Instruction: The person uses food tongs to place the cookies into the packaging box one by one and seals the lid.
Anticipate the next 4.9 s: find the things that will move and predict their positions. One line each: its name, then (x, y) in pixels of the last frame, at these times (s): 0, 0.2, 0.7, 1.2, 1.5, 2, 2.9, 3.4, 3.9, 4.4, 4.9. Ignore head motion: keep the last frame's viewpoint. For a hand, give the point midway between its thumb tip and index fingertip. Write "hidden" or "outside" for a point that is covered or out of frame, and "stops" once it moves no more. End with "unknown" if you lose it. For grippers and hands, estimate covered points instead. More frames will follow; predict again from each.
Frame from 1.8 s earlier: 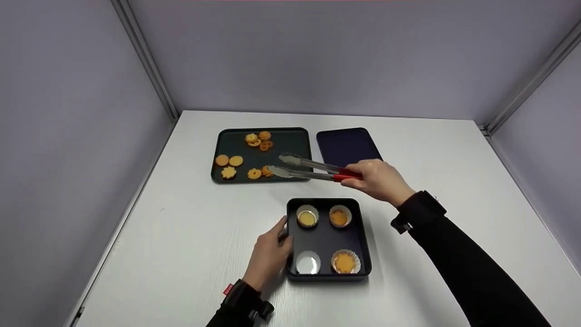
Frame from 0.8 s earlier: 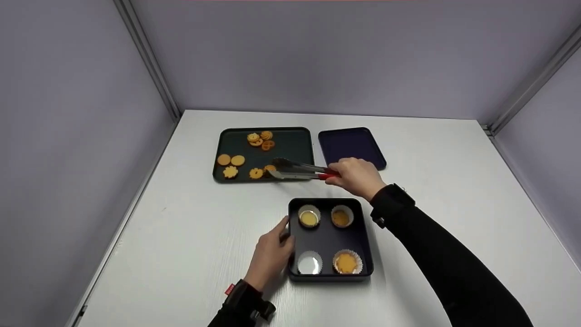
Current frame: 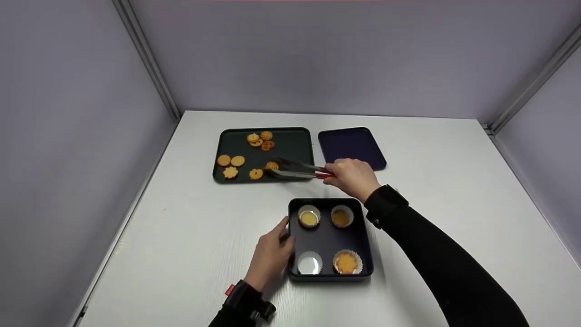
metal food tongs with red handles: (313, 172) (315, 172) (332, 174) (358, 184) (370, 196) (379, 222) (381, 251) (379, 252) (377, 252) (384, 245) (409, 212)
round ridged golden cookie: (272, 167) (274, 167) (280, 163) (297, 169) (303, 182) (308, 216) (310, 257) (309, 260) (306, 265) stops
right hand: (324, 179) (327, 179) (346, 181) (382, 194) (393, 205) (407, 227) (405, 253) (403, 254) (401, 255) (411, 249) (436, 224)

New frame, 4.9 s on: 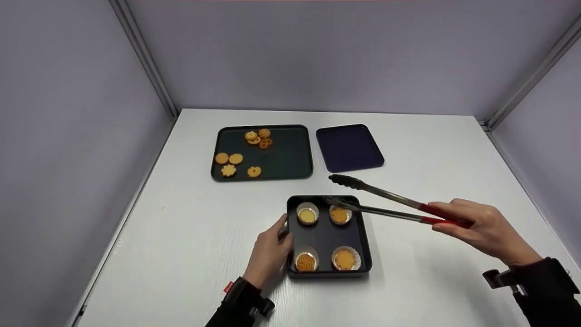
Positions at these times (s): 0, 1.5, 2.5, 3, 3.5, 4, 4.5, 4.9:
metal food tongs with red handles: (407, 209) (438, 178) (434, 176) stops
right hand: (434, 221) (452, 195) (447, 196) (447, 196) (448, 199) (428, 171) (382, 167) (362, 173)

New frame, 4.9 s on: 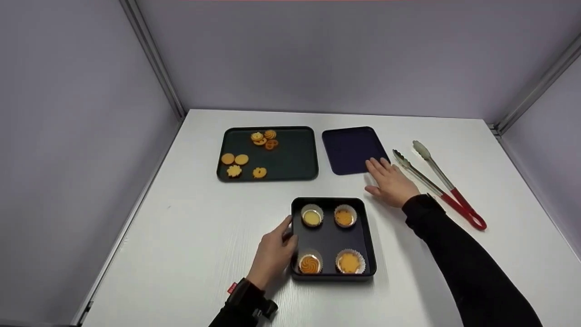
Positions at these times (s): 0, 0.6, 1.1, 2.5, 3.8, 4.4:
dark blue square box lid: (356, 150) (356, 150) (362, 162) (360, 156) (344, 177) (336, 189)
left hand: (293, 226) (292, 226) (293, 226) (293, 225) (295, 190) (294, 192)
right hand: (368, 175) (358, 181) (366, 188) (373, 160) (377, 168) (375, 177)

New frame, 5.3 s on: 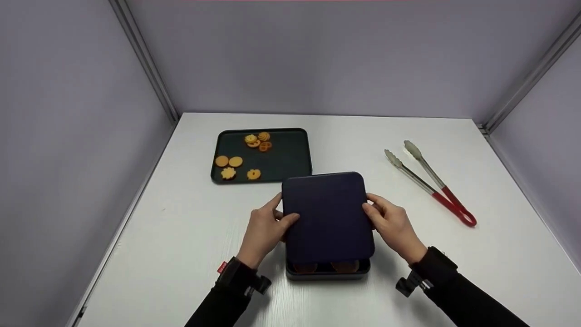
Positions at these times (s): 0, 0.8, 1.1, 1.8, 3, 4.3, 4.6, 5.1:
dark blue square box lid: (328, 218) (326, 229) stops
left hand: (292, 202) (292, 212) (292, 214) (291, 215) (308, 264) (308, 250) (310, 256) (309, 255)
right hand: (361, 200) (358, 210) (359, 213) (359, 214) (347, 262) (350, 257) stops

